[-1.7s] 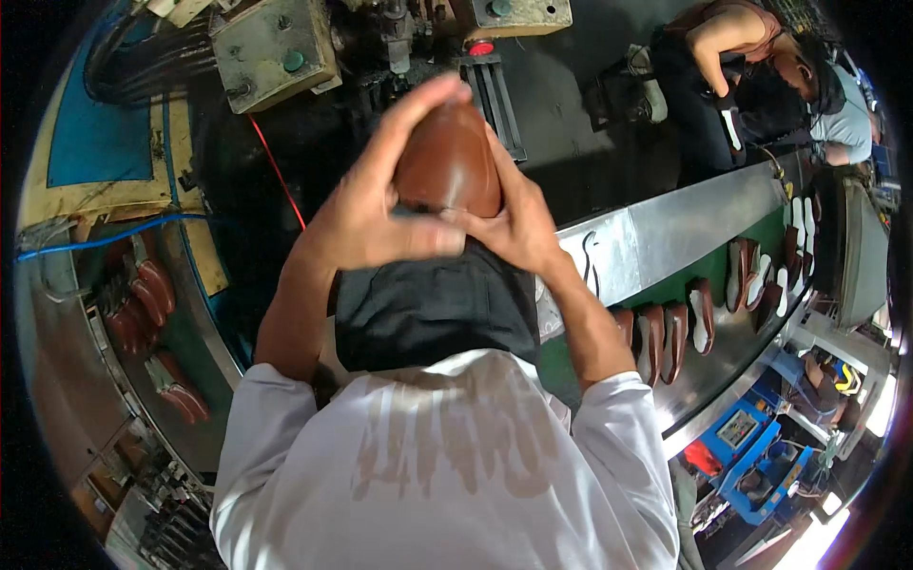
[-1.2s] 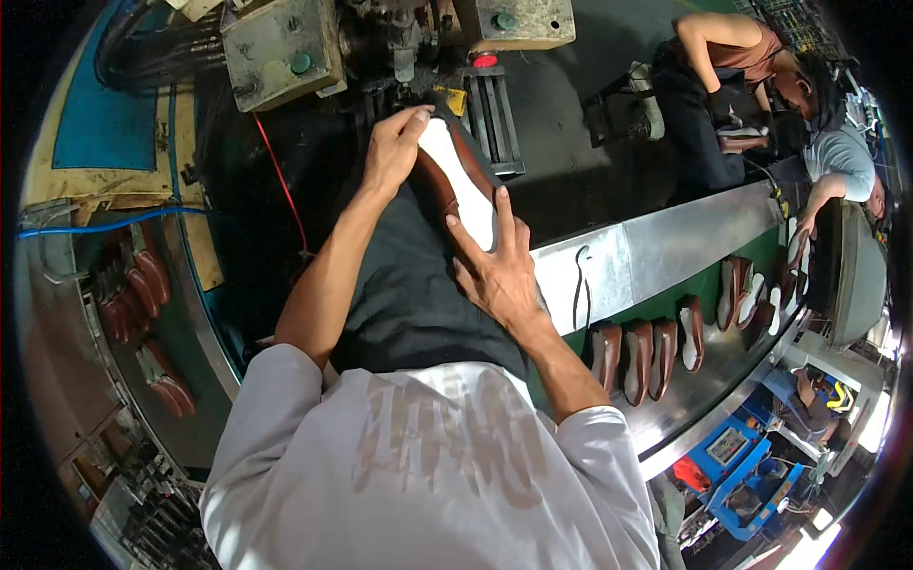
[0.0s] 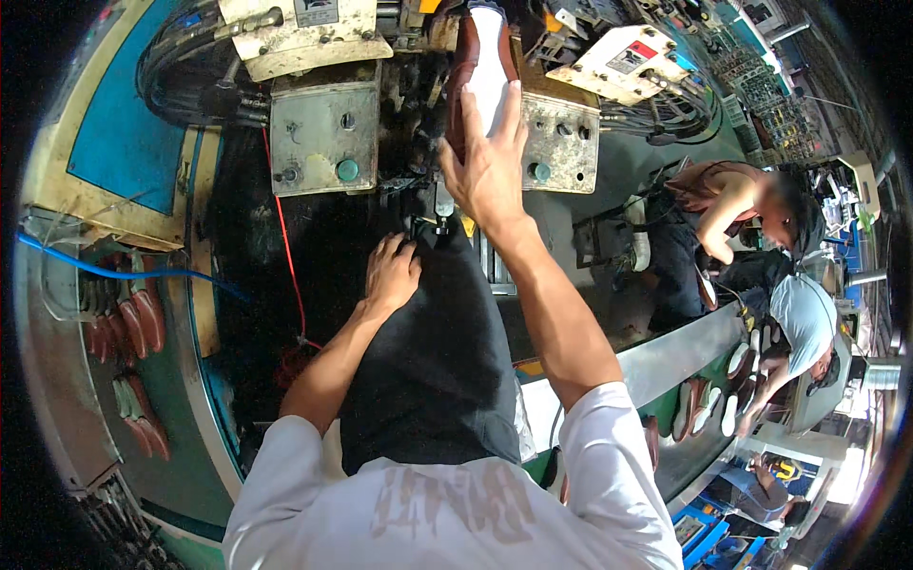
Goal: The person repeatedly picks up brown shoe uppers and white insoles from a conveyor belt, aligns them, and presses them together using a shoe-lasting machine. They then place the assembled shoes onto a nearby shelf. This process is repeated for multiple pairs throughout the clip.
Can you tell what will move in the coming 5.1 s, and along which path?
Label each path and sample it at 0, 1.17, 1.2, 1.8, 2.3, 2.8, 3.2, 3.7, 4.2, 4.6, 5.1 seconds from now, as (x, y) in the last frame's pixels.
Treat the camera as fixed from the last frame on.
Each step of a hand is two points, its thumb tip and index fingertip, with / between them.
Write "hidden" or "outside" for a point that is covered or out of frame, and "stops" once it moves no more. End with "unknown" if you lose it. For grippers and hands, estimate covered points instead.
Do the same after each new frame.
brown shoe on last with white insole: (485, 74) outside outside outside stops
brown shoe on last with white insole: (579, 476) (579, 476) (579, 476) (579, 476) (562, 480) (613, 457) (490, 380) (449, 380) (455, 382) (479, 347) (481, 397)
left hand: (417, 260)/(412, 243) (417, 262)/(418, 248) (417, 261)/(417, 248) (407, 244)/(408, 234) (404, 233)/(402, 219) (524, 315)/(532, 294) (477, 299)/(484, 280) (408, 308)/(429, 288) (417, 312)/(439, 297) (440, 371)/(471, 328) (483, 428)/(517, 383)
right hand: (451, 143)/(470, 87) (441, 14)/outside (441, 13)/outside (599, 443)/(614, 439) (519, 494)/(554, 488) (570, 441)/(570, 431) (472, 380)/(486, 352) (441, 386)/(458, 353) (447, 393)/(458, 357) (466, 367)/(525, 308) (450, 379)/(512, 339)

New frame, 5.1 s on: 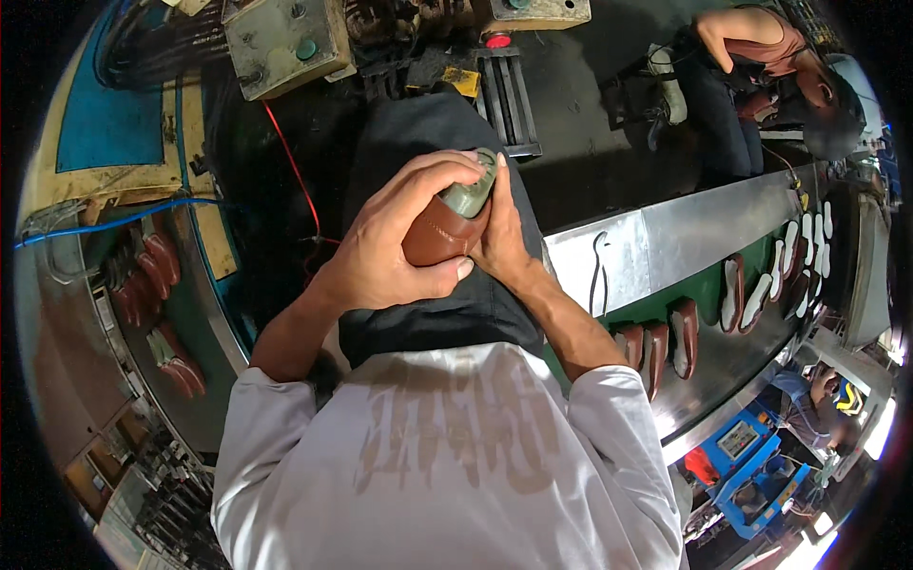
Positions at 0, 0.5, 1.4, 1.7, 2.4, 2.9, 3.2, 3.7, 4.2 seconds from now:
brown shoe on last with white insole: outside outside outside outside outside outside (235, 43) (266, 48) (301, 3)
brown shoe on last with white insole: (451, 214) (450, 157) (463, 204) (473, 165) (519, 105) outside outside outside outside
left hand: (457, 256)/(480, 175) (452, 170)/(446, 53) (449, 124)/(455, 100) (453, 107)/(455, 97) outside outside (233, 96)/(267, 57) (273, 130)/(307, 88) (318, 130)/(320, 81)
right hand: (443, 223)/(502, 156) (458, 236)/(489, 141) (468, 206)/(484, 164) (481, 252)/(464, 201) (516, 201)/(519, 150) outside outside outside outside

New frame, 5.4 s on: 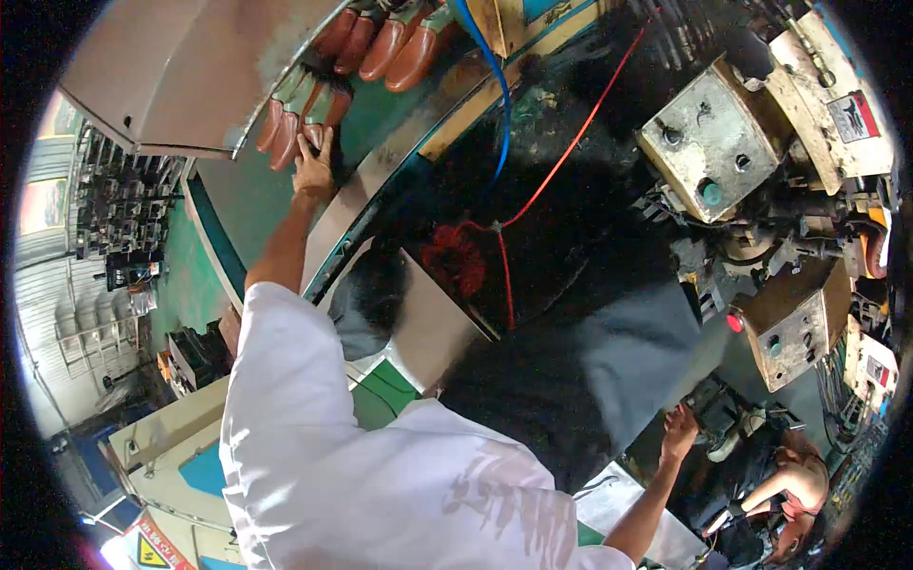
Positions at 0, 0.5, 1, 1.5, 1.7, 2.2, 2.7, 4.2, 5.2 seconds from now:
brown shoe on last with white insole: (322, 120) (307, 125) (292, 130) stops
brown shoe on last with white insole: hidden hidden hidden hidden hidden hidden hidden (802, 390) (835, 277)
brown shoe on last with white insole: hidden hidden (488, 499) (537, 517) (615, 513) (645, 446) (651, 468) (635, 456) (801, 415)
left hand: (320, 165)/(330, 127) (343, 123)/(358, 98) (348, 117)/(356, 102) (648, 449)/(663, 442) (664, 503)/(684, 494) (673, 374)/(700, 373) (688, 410)/(705, 409) (613, 481)/(662, 483) (854, 276)/(849, 252)
right hand: (677, 410)/(681, 401) (637, 495)/(643, 487) (462, 505)/(484, 521) (541, 520)/(548, 519) (603, 503)/(620, 500) (621, 433)/(656, 412) (679, 450)/(682, 415) (602, 410)/(659, 424) (745, 432)/(790, 424)

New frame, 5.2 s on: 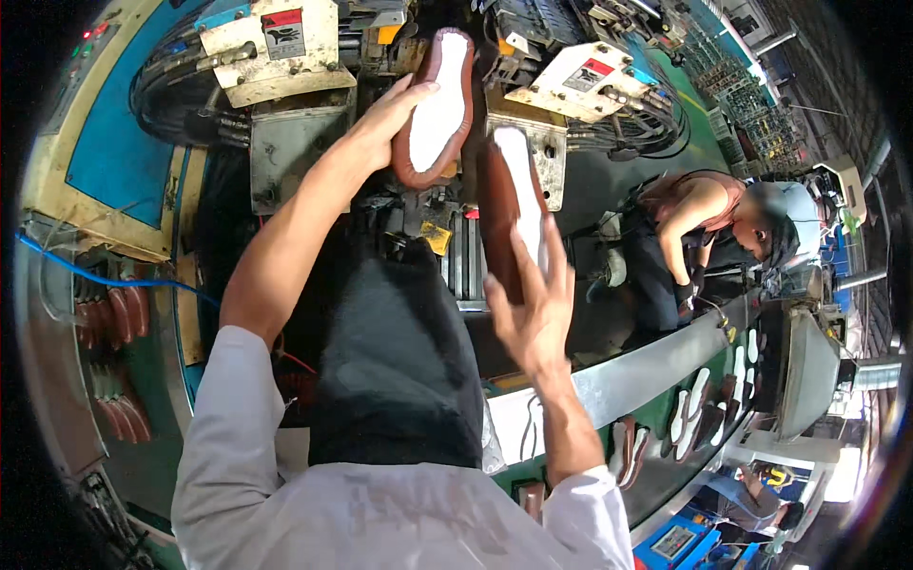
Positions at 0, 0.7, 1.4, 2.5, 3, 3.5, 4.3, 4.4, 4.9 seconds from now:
brown shoe on last with white insole: (435, 108) (286, 316) (325, 331) (225, 340) (138, 380) (134, 394) stops
brown shoe on last with white insole: (514, 214) (449, 89) (445, 60) (453, 31) stops
brown shoe on last with white insole: hidden hidden hidden hidden hidden hidden (484, 508) (483, 505) (522, 424)
left hand: (437, 86)/(438, 76) (261, 322)/(278, 288) (298, 344)/(308, 311) (232, 359)/(207, 331) (161, 405)/(142, 377) (149, 371)/(140, 357) (393, 351)/(406, 339) (409, 366)/(423, 355) (545, 402)/(560, 369)
right hand: (495, 284)/(515, 230) (418, 147)/(438, 99) (415, 106)/(432, 64) (462, 128)/(451, 93) (500, 302)/(494, 293) (595, 395)/(593, 389) (476, 526)/(521, 519) (477, 522)/(517, 515) (522, 438)/(535, 421)

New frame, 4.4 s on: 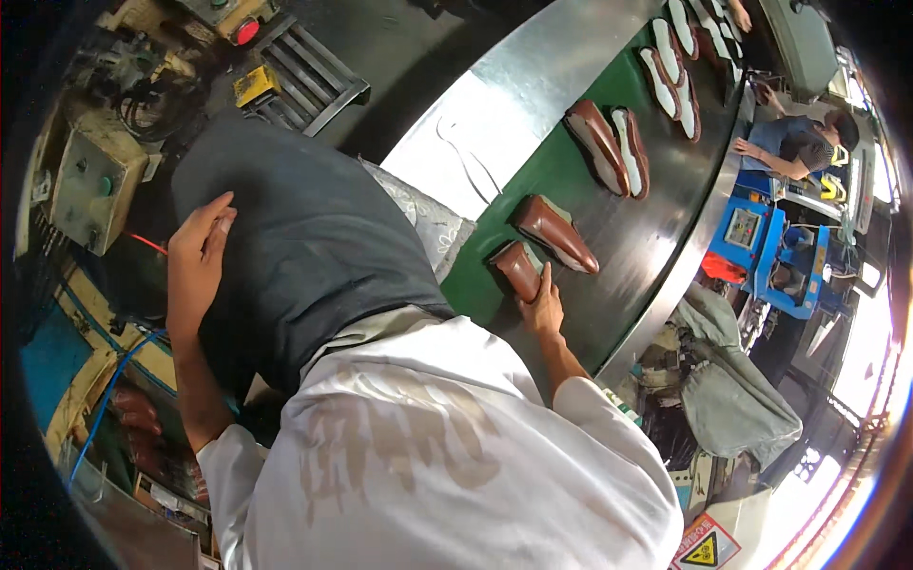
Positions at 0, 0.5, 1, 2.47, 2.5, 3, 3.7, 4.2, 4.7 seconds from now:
brown shoe on last with white insole: (519, 272) (434, 161) (269, 211) (242, 251) (238, 252) (245, 226) (241, 220) (229, 198) (244, 161)
left hand: (225, 221)/(229, 196) (361, 107)/(357, 55) (213, 160)/(202, 136) (168, 214)/(165, 187) (166, 218)/(161, 188) (267, 286)/(187, 191) (241, 258)/(201, 212) (232, 230)/(203, 194) (209, 128)/(212, 123)
right hand: (517, 300)/(553, 265) (421, 176)/(446, 143) (255, 175)/(283, 169) (290, 282)/(278, 216) (288, 288)/(273, 214) (263, 215)/(246, 154) (263, 212)/(251, 155) (246, 201)/(237, 151) (293, 231)/(241, 186)

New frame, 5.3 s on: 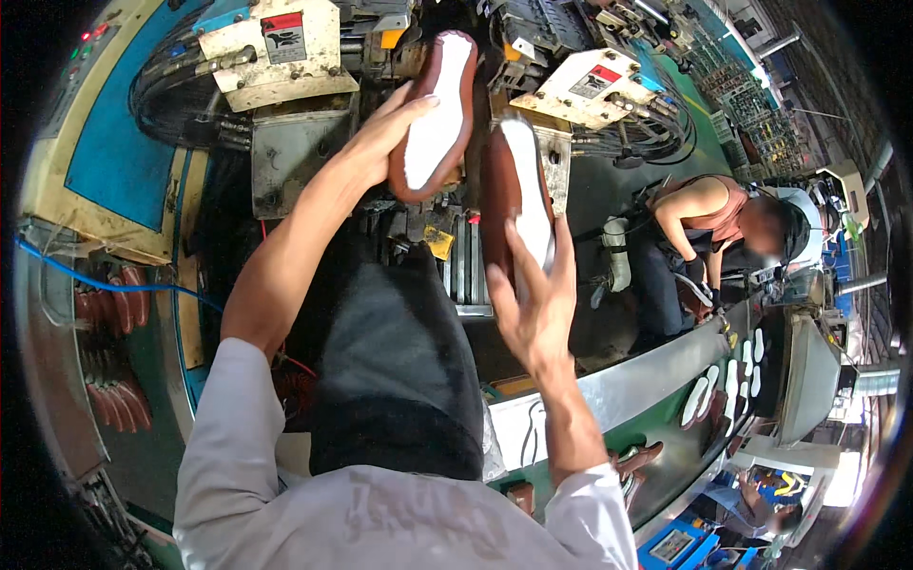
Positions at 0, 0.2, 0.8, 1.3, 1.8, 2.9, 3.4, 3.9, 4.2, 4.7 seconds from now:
brown shoe on last with white insole: (434, 117) (378, 158) (305, 330) (334, 334) (360, 301) (140, 370) (131, 380) hidden hidden hidden
brown shoe on last with white insole: (516, 211) (479, 104) (458, 91) (447, 79) (449, 26) hidden hidden hidden hidden hidden
brown shoe on last with white insole: (521, 521) (521, 521) (521, 521) (521, 521) (521, 521) (521, 521) (521, 521) (521, 521) (542, 515) (562, 493)
left hand: (438, 99)/(437, 89) (349, 178)/(365, 133) (293, 379)/(291, 303) (322, 377)/(319, 304) (347, 339)/(341, 277) (172, 401)/(148, 370) (143, 386)/(132, 367) (379, 421)/(396, 414) (428, 426)/(440, 426) (546, 427)/(562, 408)
right hand: (498, 274)/(514, 229) (459, 163)/(474, 113) (422, 137)/(442, 97) (410, 135)/(435, 85) (414, 64)/(439, 19) (475, 287)/(472, 277) (544, 315)/(540, 307) (540, 532)/(551, 526) (469, 531)/(500, 523) (525, 473)/(534, 464)

